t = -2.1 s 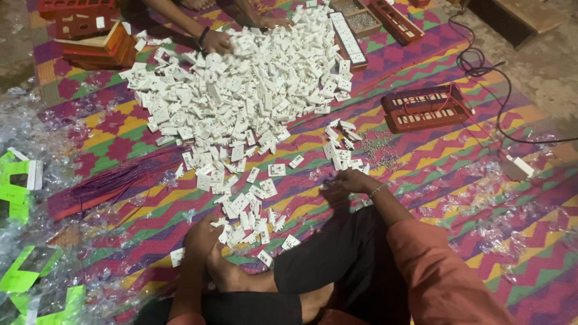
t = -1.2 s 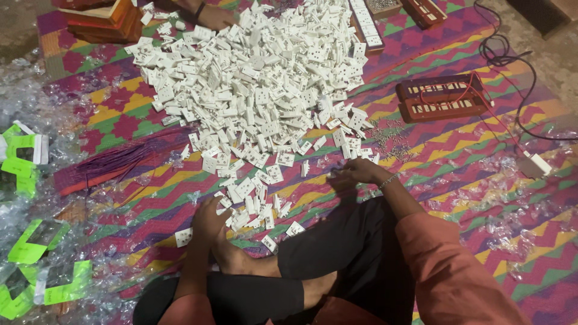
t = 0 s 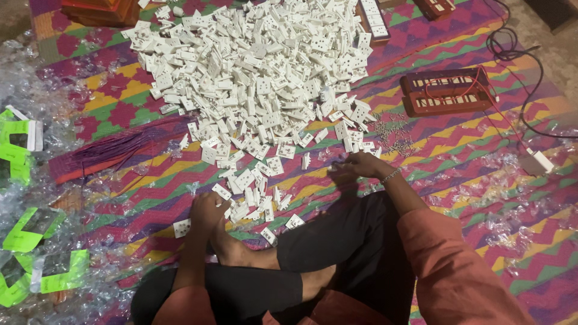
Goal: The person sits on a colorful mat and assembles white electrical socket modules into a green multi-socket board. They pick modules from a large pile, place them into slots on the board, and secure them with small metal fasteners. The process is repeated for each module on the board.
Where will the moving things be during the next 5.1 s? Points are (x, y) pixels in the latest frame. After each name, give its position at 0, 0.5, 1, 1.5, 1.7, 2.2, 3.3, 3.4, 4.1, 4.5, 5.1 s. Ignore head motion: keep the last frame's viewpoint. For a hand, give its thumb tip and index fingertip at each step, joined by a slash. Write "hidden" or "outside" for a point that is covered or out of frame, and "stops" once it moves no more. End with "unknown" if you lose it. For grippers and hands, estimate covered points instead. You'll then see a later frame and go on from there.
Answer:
left hand: (231, 201)/(220, 202) (230, 203)/(223, 202) (233, 206)/(218, 200) (236, 212)/(215, 195) (236, 212)/(222, 199) (236, 212)/(222, 199) (232, 206)/(223, 187) (232, 206)/(223, 188) (215, 208)/(206, 189) (195, 204)/(188, 191) (204, 203)/(197, 190)
right hand: (340, 168)/(341, 163) (341, 167)/(342, 163) (342, 169)/(343, 163) (342, 169)/(343, 164) (343, 168)/(342, 163) (343, 169)/(344, 164) (343, 167)/(345, 165) (343, 168)/(345, 165) (441, 206)/(445, 198) (385, 323)/(389, 291) (428, 283)/(463, 272)

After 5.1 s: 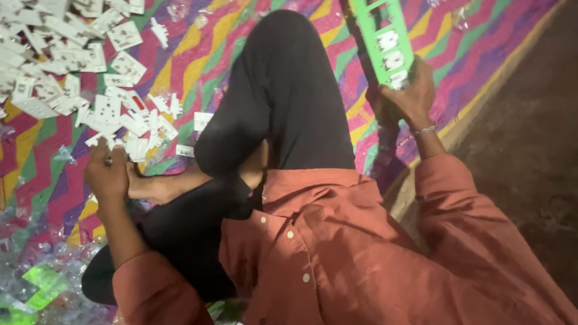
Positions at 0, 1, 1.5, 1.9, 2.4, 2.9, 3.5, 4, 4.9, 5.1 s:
green multi-socket board: (383, 27) (157, 135) (198, 120) (205, 124) (203, 125) (210, 128) (208, 145) (189, 163) (181, 179) (183, 178)
white socket module: (100, 140) (62, 211) (170, 141) (175, 140) (173, 142) (184, 139) (169, 152) (172, 175) (151, 162) (154, 161)
left hand: (120, 147)/(102, 137) (135, 164)/(141, 158) (202, 129)/(187, 115) (207, 131)/(194, 118) (196, 134)/(199, 119) (202, 132)/(215, 119) (222, 146)/(190, 124) (178, 165)/(174, 146) (173, 184)/(176, 157) (174, 185)/(180, 157)
right hand: (382, 85)/(414, 53) (233, 122)/(222, 137) (204, 116)/(202, 119) (211, 118)/(215, 119) (212, 120)/(205, 119) (211, 124)/(209, 121) (210, 135)/(203, 130) (192, 146)/(190, 142) outside outside

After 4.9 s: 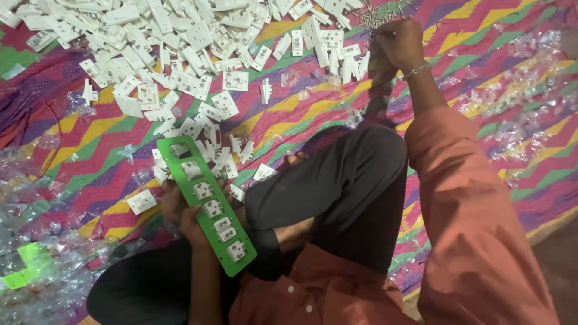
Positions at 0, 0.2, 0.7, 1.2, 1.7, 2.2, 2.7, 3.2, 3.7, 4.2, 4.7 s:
green multi-socket board: (205, 203) (207, 203) (210, 203) (211, 200) (227, 187) (210, 174) (231, 161) (230, 166) (217, 177) (194, 195) (201, 205)
white socket module: (202, 190) (204, 191) (206, 190) (209, 187) (224, 176) (209, 172) (235, 159) (233, 164) (222, 174) (192, 190) (195, 197)
small metal screw: hidden hidden hidden hidden (376, 12) (245, 120) hidden hidden hidden hidden hidden
left hand: (197, 206)/(208, 179) (197, 208)/(211, 181) (201, 206)/(213, 180) (203, 204)/(215, 177) (214, 195)/(235, 174) (202, 199)/(228, 159) (229, 182)/(247, 167) (226, 186)/(241, 171) (228, 191)/(239, 178) (198, 199)/(210, 184) (199, 205)/(211, 193)
right hand: (377, 34)/(375, 29) (372, 38)/(371, 31) (378, 31)/(375, 30) (393, 27)/(388, 20) (383, 7)/(378, 0) (250, 119)/(244, 119) (241, 158)/(234, 156) (239, 160)/(229, 161) (234, 172)/(235, 170) (386, 41)/(385, 34) (404, 27)/(407, 32)

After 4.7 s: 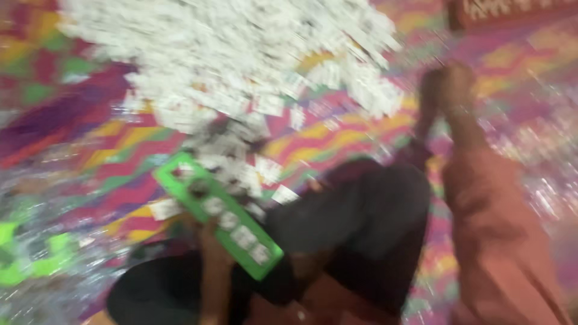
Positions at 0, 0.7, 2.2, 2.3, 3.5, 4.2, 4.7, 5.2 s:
green multi-socket board: (218, 215) (252, 191) (264, 191) (264, 191) stops
white socket module: (213, 207) (247, 182) (260, 179) (259, 179) (255, 184) stops
left hand: (215, 215)/(229, 204) (247, 201)/(254, 185) (263, 190)/(270, 185) stops
right hand: (437, 65)/(439, 70) (297, 171)/(293, 168) (269, 179)/(265, 175) (268, 181)/(266, 177) (263, 187)/(262, 180) (265, 189)/(258, 182) (266, 187)/(263, 180) (269, 187)/(263, 180)

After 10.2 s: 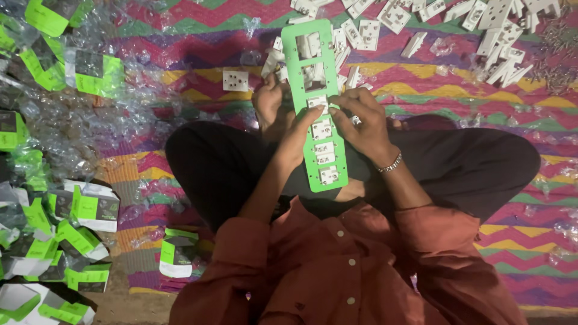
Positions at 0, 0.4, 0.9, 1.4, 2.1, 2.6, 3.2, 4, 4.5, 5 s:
green multi-socket board: (317, 106) (316, 106) (320, 105) (319, 106) (317, 106) (315, 118) (315, 123) (304, 124) (304, 115) (303, 120)
left hand: (319, 109)/(326, 107) (319, 109)/(327, 108) (323, 112)/(329, 109) (322, 112)/(327, 111) (319, 112)/(325, 111) (315, 111)/(322, 111) (317, 111)/(321, 111) (302, 102)/(293, 83) (307, 98)/(305, 88) (301, 101)/(290, 84)
right hand: (333, 113)/(333, 100) (334, 113)/(335, 100) (334, 112)/(340, 102) (334, 110)/(337, 101) (334, 113)/(334, 102) (330, 112)/(328, 102) (326, 116)/(324, 104) (324, 118)/(322, 102) (323, 110)/(327, 97) (327, 99)/(329, 97)

